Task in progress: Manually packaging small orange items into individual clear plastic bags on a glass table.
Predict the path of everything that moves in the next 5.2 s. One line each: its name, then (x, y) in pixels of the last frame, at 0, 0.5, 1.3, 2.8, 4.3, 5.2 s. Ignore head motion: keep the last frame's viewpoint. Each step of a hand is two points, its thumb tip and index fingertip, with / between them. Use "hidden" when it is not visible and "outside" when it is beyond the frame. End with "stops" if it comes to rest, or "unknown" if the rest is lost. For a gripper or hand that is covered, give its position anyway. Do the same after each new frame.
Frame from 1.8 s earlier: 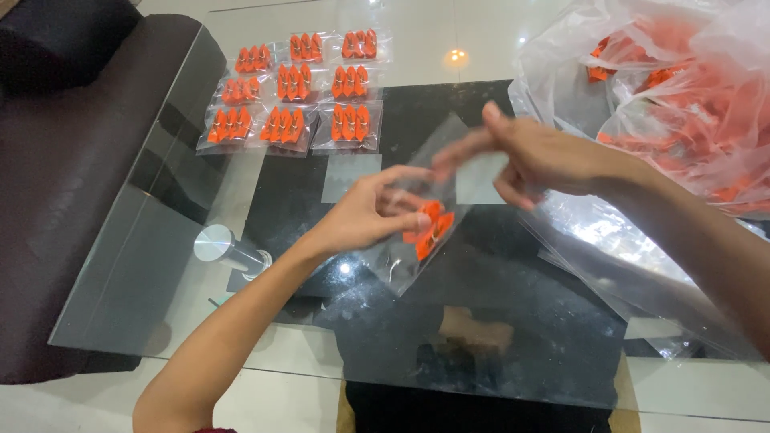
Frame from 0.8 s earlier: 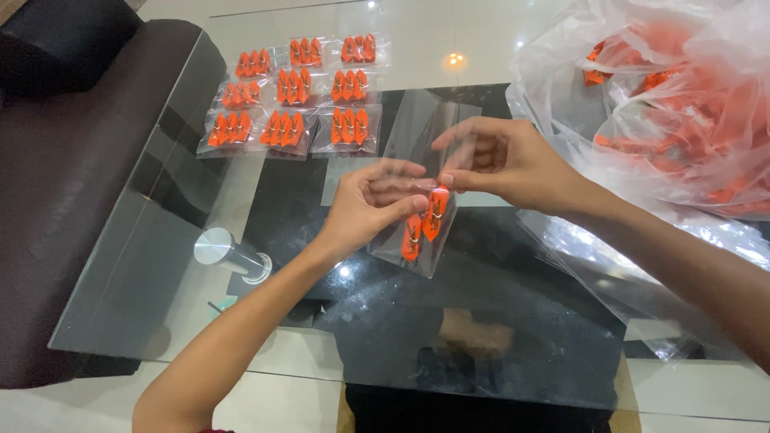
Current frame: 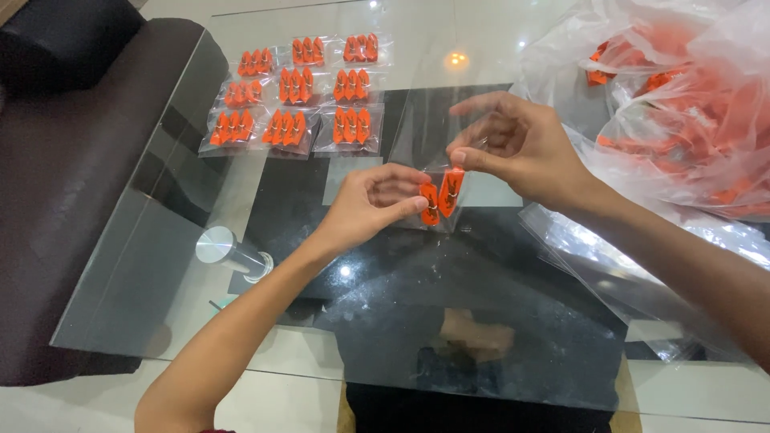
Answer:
clear plastic bag with orange clips: (433, 174) (432, 174) (433, 169) (414, 145) (420, 161) (419, 166)
left hand: (430, 207)/(428, 177) (432, 204)/(430, 185) (421, 191)/(416, 169) (413, 185)/(396, 150) (427, 200)/(420, 158) (419, 192)/(425, 175)
right hand: (452, 162)/(450, 109) (449, 168)/(447, 122) (447, 173)/(443, 133) (446, 193)/(438, 163) (439, 194)/(436, 175) (591, 87)/(594, 92)

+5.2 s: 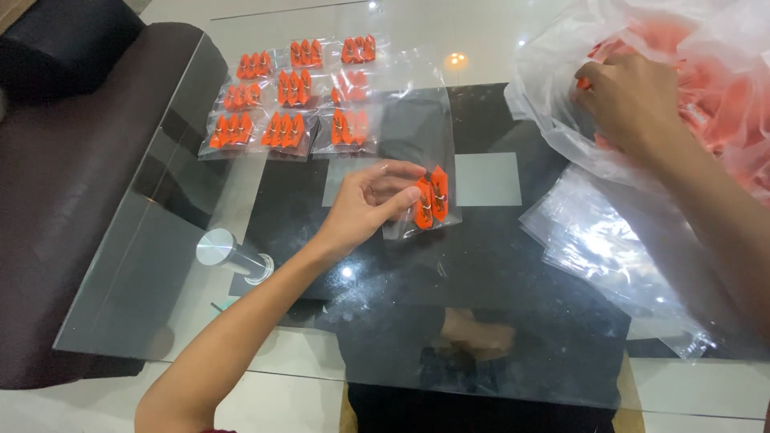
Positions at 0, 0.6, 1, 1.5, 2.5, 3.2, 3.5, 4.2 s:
clear plastic bag with orange clips: (419, 166) (432, 185) (420, 188) (426, 205) (428, 204) (429, 217) (432, 227) (431, 244)
orange clip: hidden (567, 104) (563, 99) (517, 86) (494, 102) (476, 162) (466, 177) (422, 219)
left hand: (418, 192)/(425, 176) (412, 186)/(418, 172) (395, 162)/(406, 159) (413, 189)/(410, 184) (415, 193)/(406, 190) (421, 202)/(421, 195) (423, 207)/(427, 201) (432, 215)/(444, 195)
right hand: (590, 85)/(593, 90) (581, 83)/(579, 82) (566, 111)/(568, 100) (519, 104)/(512, 64) (496, 99)/(500, 72) (485, 146)/(479, 135) (489, 160)/(476, 158) (466, 151)/(479, 210)

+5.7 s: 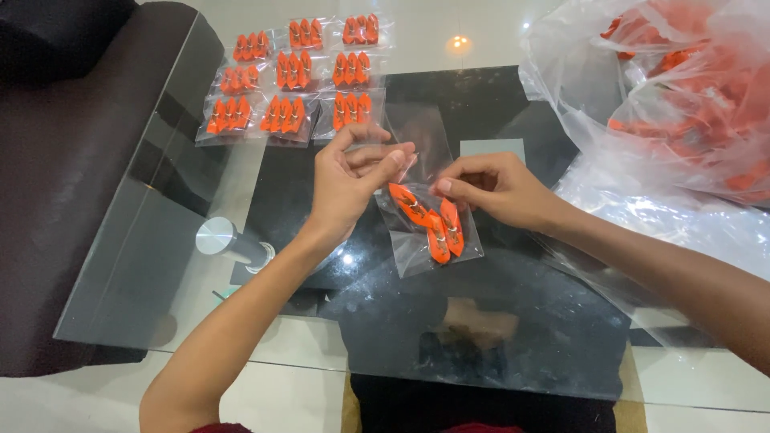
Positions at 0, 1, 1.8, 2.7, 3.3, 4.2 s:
clear plastic bag with orange clips: (428, 198) (432, 176) (441, 169) (439, 164) (429, 152) (421, 159)
orange clip: (410, 206) (415, 184) (416, 167) (416, 201) (415, 177) (411, 181)
left hand: (404, 157)/(390, 138) (415, 157)/(423, 151) (424, 195)/(415, 152) (424, 184)/(413, 141) (418, 169)/(407, 134) (426, 173)/(414, 130)
right hand: (436, 186)/(429, 192) (436, 190)/(428, 183) (440, 190)/(438, 177) (454, 161)/(448, 149) (450, 163)/(448, 151) (441, 181)/(436, 161)

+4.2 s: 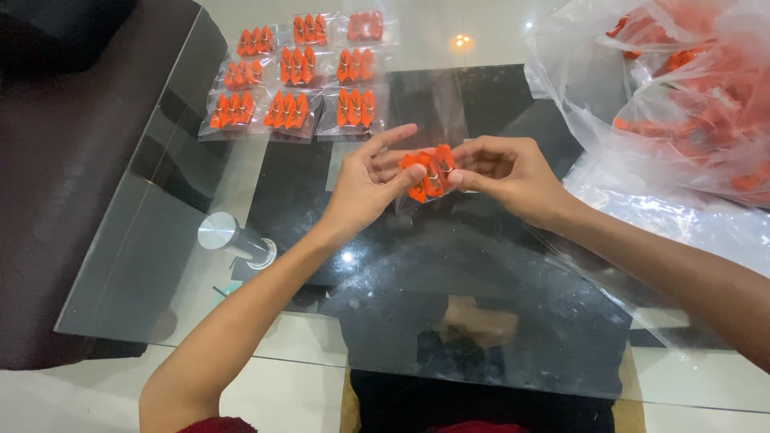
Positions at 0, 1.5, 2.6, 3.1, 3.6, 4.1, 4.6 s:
clear plastic bag with orange clips: (425, 156) (431, 166) (431, 171) (437, 174) (425, 172) (427, 151) (429, 151)
orange clip: (414, 178) (417, 195) (416, 183) (422, 181) (408, 178) (411, 162) (412, 158)
left hand: (429, 170)/(418, 128) (401, 146)/(375, 100) (405, 149)/(401, 131) (409, 150)/(408, 145) (395, 139)/(396, 139) (390, 124)/(376, 122) (392, 132)/(388, 124)
right hand: (444, 179)/(439, 158) (457, 154)/(448, 154) (463, 151)/(461, 125) (467, 133)/(462, 145) (460, 152)/(459, 134) (458, 159)/(454, 140) (459, 156)/(455, 140)

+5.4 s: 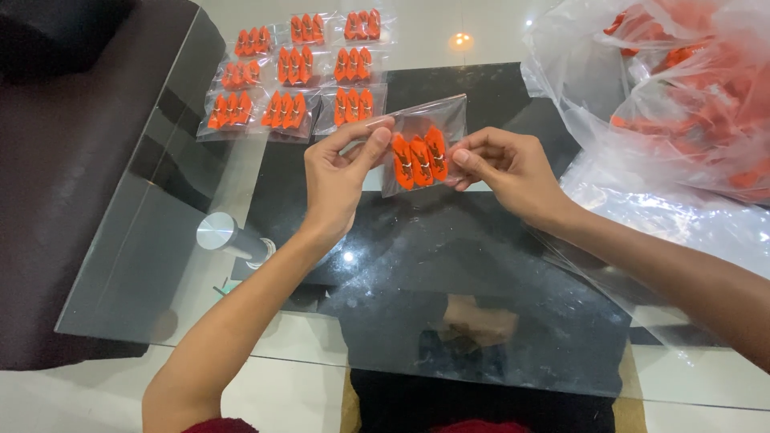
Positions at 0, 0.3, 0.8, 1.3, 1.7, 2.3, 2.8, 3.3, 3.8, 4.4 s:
clear plastic bag with orange clips: (422, 153) (422, 153) (431, 138) (317, 112) (231, 161) (222, 157) (225, 154) (226, 150) (236, 167) (236, 167)
orange clip: (402, 161) (402, 163) (415, 146) (301, 113) (213, 161) (209, 159) (211, 154) (213, 152) (222, 168) (222, 168)
packet of three orange clips: (241, 73) (241, 73) (241, 73) (241, 73) (241, 73) (241, 73) (241, 73) (241, 73) (241, 73) (214, 52)
left hand: (391, 131)/(390, 120) (387, 132)/(387, 127) (403, 143)/(369, 105) (291, 117)/(282, 92) (201, 168)/(198, 155) (199, 163)/(194, 162) (200, 160)/(198, 158) (219, 135)/(189, 122) (237, 121)/(219, 114) (263, 102)/(248, 92)
right hand: (454, 154)/(447, 152) (454, 155)/(446, 159) (465, 144)/(456, 141) (468, 139)/(454, 138) (467, 141)/(455, 144) (465, 144)/(453, 148) (465, 143)/(455, 149) (467, 144)/(454, 141) (438, 167)/(436, 166) (353, 84)/(357, 69)

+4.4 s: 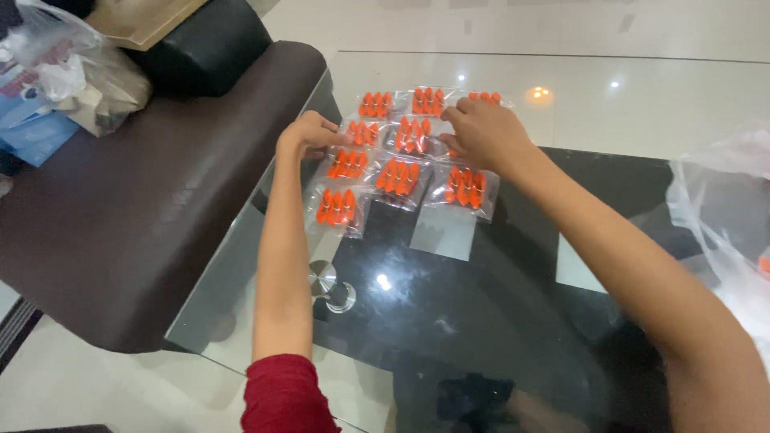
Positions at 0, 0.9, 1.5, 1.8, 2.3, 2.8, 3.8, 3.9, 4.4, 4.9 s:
packet of three orange clips: (362, 133) (347, 94) (342, 61) (327, 48) stops
packet of three orange clips: (413, 135) (413, 135) (413, 135) (413, 135) (413, 135) (413, 135) (413, 135) (413, 135) (382, 102) (393, 74)
packet of three orange clips: (427, 101) (419, 82) (415, 72) (408, 65) (396, 54) stops
packet of three orange clips: (484, 101) (484, 101) (484, 101) (484, 101) (484, 101) (484, 101) (450, 57) stops
left hand: (351, 142)/(335, 130) (354, 137)/(349, 121) (345, 98)/(329, 78) (338, 88)/(325, 76) (337, 87)/(325, 73) (336, 85)/(322, 72) stops
right hand: (445, 137)/(450, 122) (390, 107)/(400, 80) (382, 83)/(382, 51) (373, 81)/(369, 59) (397, 90)/(390, 44) (393, 82)/(393, 40) (434, 81)/(433, 30) (411, 80)/(411, 41) (399, 111)/(397, 85) (404, 81)/(411, 57)

